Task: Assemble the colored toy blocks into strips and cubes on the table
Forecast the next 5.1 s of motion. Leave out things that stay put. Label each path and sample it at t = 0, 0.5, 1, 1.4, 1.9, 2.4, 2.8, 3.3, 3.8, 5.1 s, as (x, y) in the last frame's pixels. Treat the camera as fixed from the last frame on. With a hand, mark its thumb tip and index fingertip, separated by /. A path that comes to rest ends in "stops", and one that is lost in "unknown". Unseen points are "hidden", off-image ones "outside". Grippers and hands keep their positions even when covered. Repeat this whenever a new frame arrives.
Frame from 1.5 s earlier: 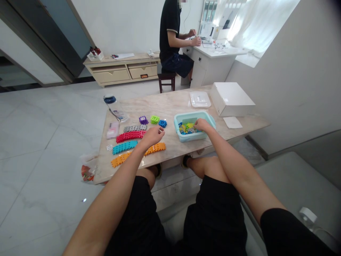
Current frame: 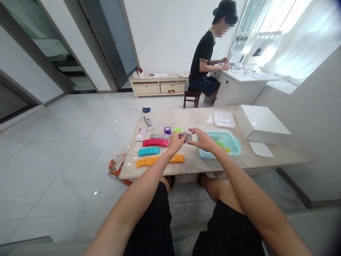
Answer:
grey toy block pieces: (186, 137) (186, 134) (188, 133) (189, 133) (189, 133) (189, 132) (190, 132) (188, 132) (187, 133) (178, 135)
left hand: (188, 133)/(186, 137) (189, 137)/(188, 140) (190, 134)/(188, 134) (190, 134)/(190, 135) (191, 133)/(189, 133) (191, 133)/(189, 134) (190, 133)/(189, 134) (190, 133)/(187, 134) (188, 134)/(187, 134) (178, 135)/(175, 137)
right hand: (188, 141)/(187, 130) (187, 141)/(185, 133) (189, 139)/(186, 129) (189, 138)/(186, 128) (189, 138)/(186, 127) (189, 138)/(185, 127) (189, 138)/(186, 126) (189, 138)/(186, 128) (188, 138)/(185, 130) (176, 137)/(177, 131)

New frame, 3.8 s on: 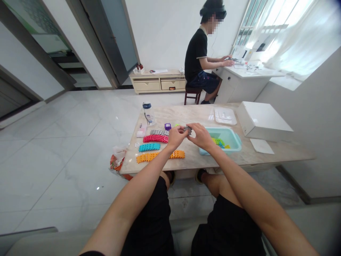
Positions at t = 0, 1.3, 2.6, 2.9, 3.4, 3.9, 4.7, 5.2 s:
grey toy block pieces: (188, 130) (178, 132) (178, 138) (175, 137) hidden hidden (169, 133) (169, 133)
left hand: (189, 131)/(187, 131) (178, 132)/(175, 134) (179, 142)/(174, 143) (176, 141)/(172, 143) unknown
right hand: (189, 135)/(185, 127) (177, 134)/(177, 128) (178, 144)/(176, 134) (178, 145)/(176, 133) (183, 137)/(181, 131) (196, 131)/(194, 126) (216, 139)/(217, 135) (217, 145)/(217, 136)

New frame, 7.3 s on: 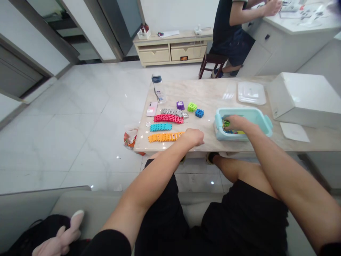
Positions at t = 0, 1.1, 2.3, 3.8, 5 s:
bunch of green gear blocks: (227, 124) (223, 117) (232, 112) (202, 114) (204, 113)
left hand: (204, 144)/(200, 141) (203, 140)/(198, 138) (206, 129)/(201, 128) (200, 103)/(209, 107) (198, 103)/(209, 106)
right hand: (226, 129)/(224, 122) (224, 121)/(224, 117) (235, 116)/(234, 113) (196, 123)/(196, 106) (204, 110)/(205, 111)

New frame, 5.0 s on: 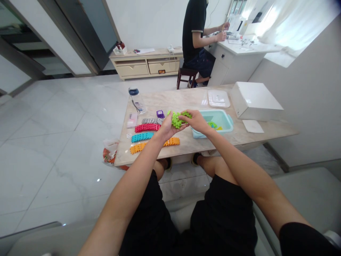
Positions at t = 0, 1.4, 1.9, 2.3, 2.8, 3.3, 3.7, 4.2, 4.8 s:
bunch of green gear blocks: (179, 119) (182, 129) (180, 125) (178, 123) (179, 119) (180, 121) (180, 119) (184, 122) (185, 118)
left hand: (173, 112)/(183, 114) (181, 117)/(189, 125) (180, 119)/(185, 120) (175, 115)/(181, 115) (177, 113)/(182, 115) (176, 113)/(182, 113) (178, 112)/(184, 112) (184, 114)/(188, 113) (188, 115)/(191, 117)
right hand: (178, 117)/(180, 118) (183, 124)/(179, 125) (194, 103)/(188, 108) (192, 106)/(187, 107) (175, 118)/(178, 118) (180, 113)/(185, 114) (175, 119)/(179, 114) (180, 129)/(177, 117) (182, 127)/(179, 113)

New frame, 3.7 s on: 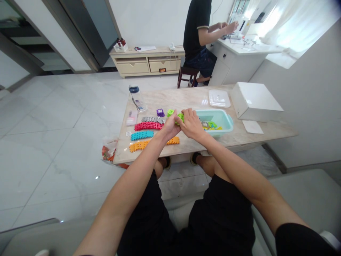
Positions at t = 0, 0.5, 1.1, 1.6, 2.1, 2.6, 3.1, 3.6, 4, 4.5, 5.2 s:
bunch of green gear blocks: (180, 118) (184, 121) (186, 117) (180, 111) (162, 109) (161, 111) (157, 110) (157, 129) (156, 127) (155, 129) (163, 130)
stack of green square blocks: (170, 113) (170, 113) (170, 113) (170, 113) (170, 113) (170, 115) (168, 114) (166, 133) (164, 132) stops
left hand: (178, 111)/(185, 112) (185, 113)/(188, 113) (189, 114)/(191, 116) (166, 134)/(167, 133) (168, 174)/(169, 169) (164, 172)/(166, 167) (165, 173)/(166, 167) (165, 173)/(165, 168) (166, 173)/(166, 168) (167, 172)/(165, 168) (176, 175)/(174, 169)
right hand: (175, 118)/(179, 113) (180, 128)/(178, 116) (182, 126)/(180, 112) (183, 117)/(187, 110) (172, 116)/(174, 110) (172, 119)/(174, 112) (171, 119)/(172, 112) (170, 136)/(167, 128) (166, 136)/(163, 126) (165, 136)/(160, 126) (169, 135)/(166, 129)

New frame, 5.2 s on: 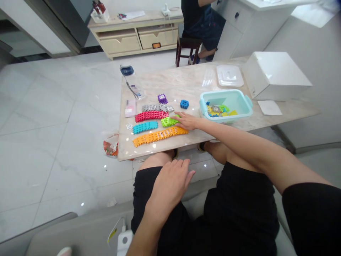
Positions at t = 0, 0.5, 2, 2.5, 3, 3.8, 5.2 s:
bunch of green gear blocks: (173, 121) (187, 123) stops
flat green block piece: hidden hidden hidden hidden hidden (187, 105) (188, 118)
left hand: (193, 172)/(188, 164) (188, 168)/(185, 160) (214, 144)/(210, 140) (195, 124)/(192, 122) (187, 121)/(186, 119) (189, 106)/(183, 109) (173, 113)/(174, 117)
right hand: (175, 124)/(170, 118) (171, 117)/(167, 112) (221, 112)/(224, 107) unknown

